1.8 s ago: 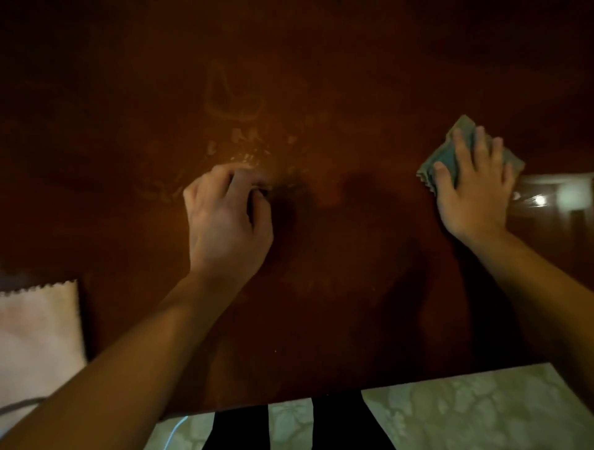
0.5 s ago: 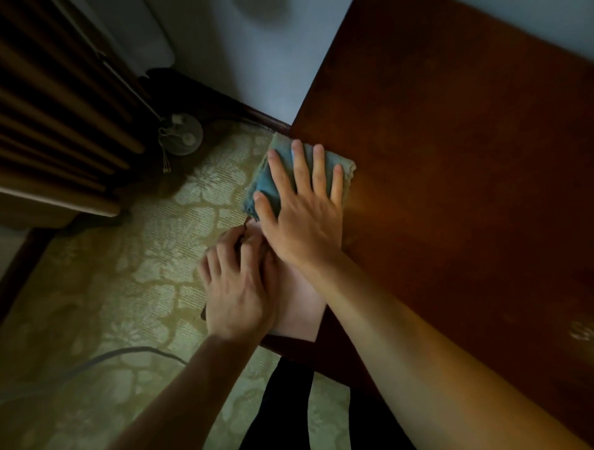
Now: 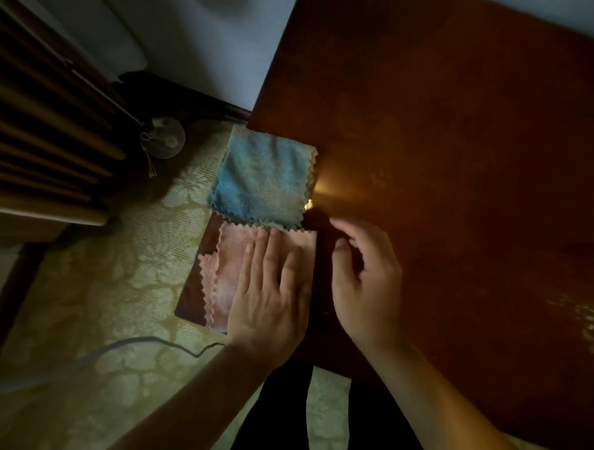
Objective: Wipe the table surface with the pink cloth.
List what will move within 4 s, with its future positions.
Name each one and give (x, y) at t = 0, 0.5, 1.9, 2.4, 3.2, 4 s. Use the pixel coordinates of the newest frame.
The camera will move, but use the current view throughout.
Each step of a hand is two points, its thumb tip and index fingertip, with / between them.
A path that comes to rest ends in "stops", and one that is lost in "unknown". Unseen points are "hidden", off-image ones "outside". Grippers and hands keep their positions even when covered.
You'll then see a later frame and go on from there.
pink cloth: (260, 280) (300, 295) (356, 266) (365, 220) (383, 139) (352, 90)
left hand: (299, 277)/(287, 243) (350, 317)/(344, 261) (315, 136)/(303, 104) (311, 137)/(301, 107) (310, 142)/(298, 108) (312, 144)/(291, 99)
right hand: (341, 239)/(334, 220) (362, 265)/(345, 252) (313, 266)/(330, 221) (325, 217)/(340, 178) (340, 138)/(346, 99) (307, 87)/(322, 42)

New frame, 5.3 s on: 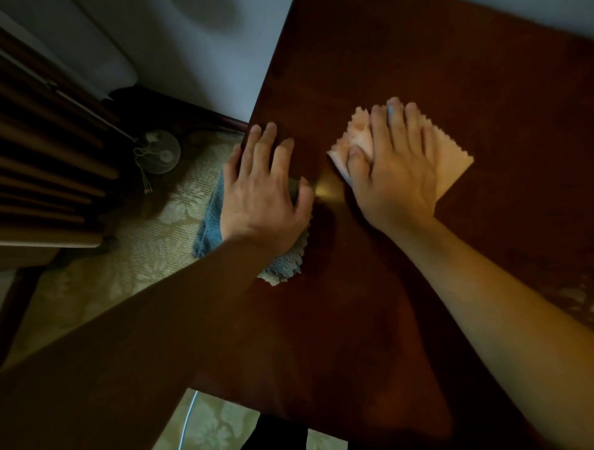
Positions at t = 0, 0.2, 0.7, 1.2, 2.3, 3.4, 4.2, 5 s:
pink cloth: (399, 160) (398, 160) (394, 179) (398, 161) (390, 188) (381, 208) (378, 221) (355, 305)
right hand: (358, 145)/(385, 103) (357, 147)/(381, 103) (351, 168)/(378, 120) (358, 150)/(382, 103) (345, 177)/(371, 129) (333, 205)/(363, 153) (333, 207)/(364, 166) (310, 300)/(335, 250)

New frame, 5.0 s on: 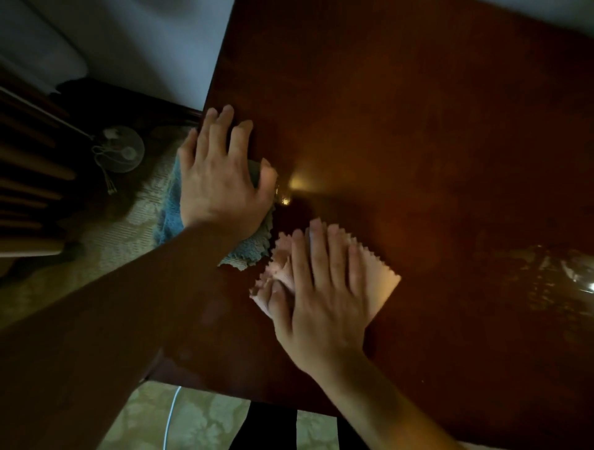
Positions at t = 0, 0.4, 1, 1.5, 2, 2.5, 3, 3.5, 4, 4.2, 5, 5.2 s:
pink cloth: (325, 283) (324, 248) (350, 340) (372, 367) (387, 308) (435, 235) (448, 168) (453, 127) (510, 146) (524, 127) (539, 167) (510, 232)
left hand: (263, 159)/(241, 122) (269, 167)/(249, 124) (322, 235)/(318, 198) (338, 275)/(330, 239) (350, 221)/(346, 206) (394, 158)/(377, 127) (392, 155)/(375, 128) (392, 161)/(372, 128) (407, 162)/(382, 135) (466, 187)/(445, 155) (458, 192)/(442, 156) (457, 191)/(440, 156)
right hand: (281, 282)/(303, 231) (278, 247)/(302, 197) (307, 345)/(315, 294) (327, 369)/(348, 313) (343, 321)/(345, 276) (389, 232)/(403, 189) (402, 177)/(404, 135) (420, 136)/(412, 95) (475, 151)/(481, 105) (493, 133)/(488, 89) (507, 165)/(513, 123) (479, 243)/(470, 195)

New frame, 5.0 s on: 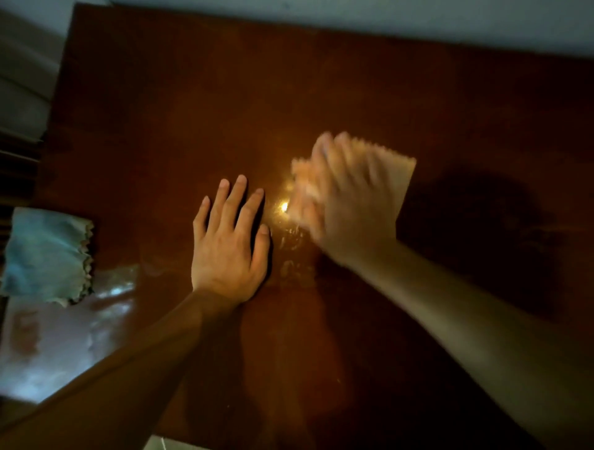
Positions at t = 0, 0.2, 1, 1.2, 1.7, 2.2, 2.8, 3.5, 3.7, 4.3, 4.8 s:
pink cloth: (352, 188) (328, 257) (338, 230) (309, 313) (310, 335) (336, 385) (330, 385) (355, 369) (466, 359) (450, 257) (465, 188)
left hand: (262, 222)/(255, 187) (262, 222)/(253, 186) (263, 223)/(255, 187) (265, 225)/(257, 187) (269, 235)/(261, 195) (316, 264)/(330, 231) (337, 281)/(350, 248) (337, 281)/(349, 248) (337, 281)/(350, 248) (335, 280)/(348, 246) (335, 277)/(344, 241)
right hand: (310, 192)/(323, 145) (289, 271)/(289, 222) (299, 230)/(312, 186) (268, 307)/(295, 261) (273, 315)/(310, 282) (307, 352)/(355, 329) (303, 349)/(351, 331) (319, 345)/(356, 312) (443, 325)/(492, 306) (415, 232)/(454, 204) (428, 171)/(460, 136)

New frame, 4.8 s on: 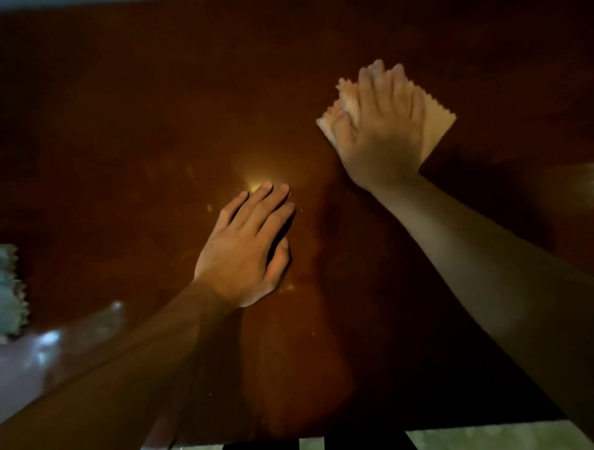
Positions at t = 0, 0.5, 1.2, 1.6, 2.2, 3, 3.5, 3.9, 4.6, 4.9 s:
pink cloth: (385, 119) (380, 92) (295, 84) (386, 48) (395, 80) (437, 97) (407, 138) (418, 146) (397, 168) (448, 148)
left hand: (285, 236)/(287, 199) (301, 202)/(295, 173) (313, 193)/(296, 162) stops
right hand: (345, 109)/(368, 71) (337, 83)/(356, 43) (249, 87)/(259, 50) (341, 35)/(357, 4) (361, 65)/(378, 35) (401, 89)/(403, 60) (377, 121)/(399, 89) (387, 133)/(410, 99) (363, 156)/(384, 123) (418, 131)/(442, 100)

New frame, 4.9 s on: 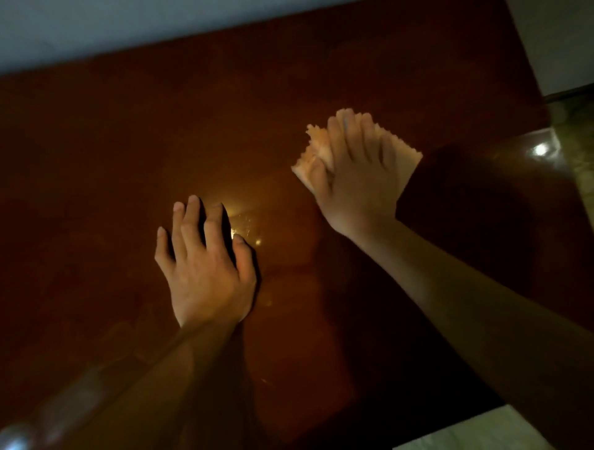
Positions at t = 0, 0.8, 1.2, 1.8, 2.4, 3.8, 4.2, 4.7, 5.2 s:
pink cloth: (356, 165) (344, 296) (376, 281) (392, 332) (434, 310) (408, 232) (339, 216) (312, 172) (367, 175)
right hand: (323, 155)/(341, 121) (302, 301)/(310, 253) (337, 274)/(362, 232) (352, 316)/(382, 276) (398, 289)/(434, 255) (375, 216)/(400, 183) (307, 204)/(335, 167) (276, 160)/(306, 122) (329, 165)/(357, 127)

